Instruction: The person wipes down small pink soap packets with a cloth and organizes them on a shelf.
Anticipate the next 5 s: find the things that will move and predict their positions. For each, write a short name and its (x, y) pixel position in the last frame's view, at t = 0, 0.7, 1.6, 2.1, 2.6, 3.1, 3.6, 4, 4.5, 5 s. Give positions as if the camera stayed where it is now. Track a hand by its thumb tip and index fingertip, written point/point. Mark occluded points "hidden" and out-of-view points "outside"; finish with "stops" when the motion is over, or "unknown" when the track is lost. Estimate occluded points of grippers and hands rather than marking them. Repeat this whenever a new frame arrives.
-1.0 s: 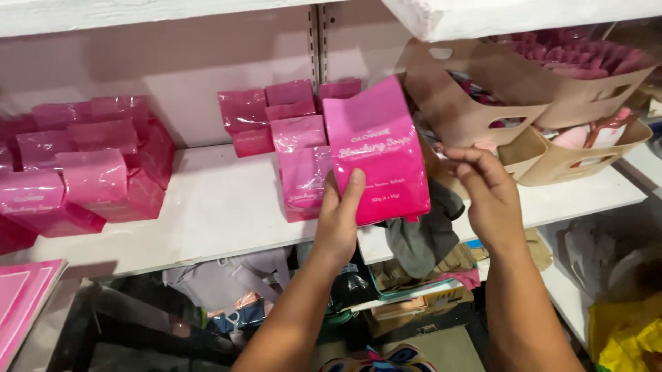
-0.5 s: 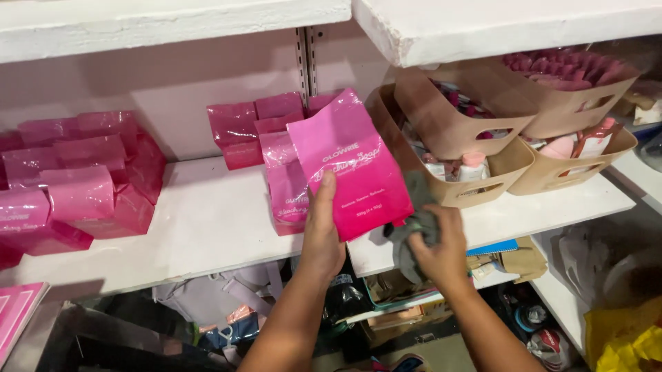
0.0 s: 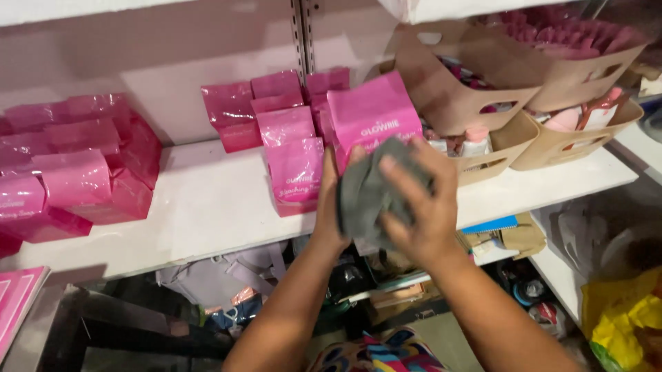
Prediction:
pink soap packet: (374, 129) (345, 122) (363, 155) (356, 187) (331, 187) (359, 191) (355, 191) (358, 189) (323, 157) (208, 143)
gray and green cloth: (378, 194) (356, 190) (446, 163) (399, 151) (374, 164) (460, 154) (419, 200) (429, 150) (404, 200) (406, 216)
left hand: (356, 153)/(358, 136) (303, 134)/(346, 130) (330, 147)/(344, 138) (368, 197)/(344, 160) (370, 204)/(330, 170) (346, 189)/(341, 173) (332, 178)/(349, 189) (330, 177)/(347, 177) (273, 153)/(313, 147) (168, 170)/(198, 144)
right hand: (387, 207)/(387, 164) (351, 200)/(373, 195) (449, 156)/(469, 127) (408, 136)/(410, 95) (390, 190)/(364, 180) (460, 159)/(446, 131) (403, 188)/(408, 168) (430, 120)/(446, 109) (400, 204)/(414, 187) (400, 200)/(411, 176)

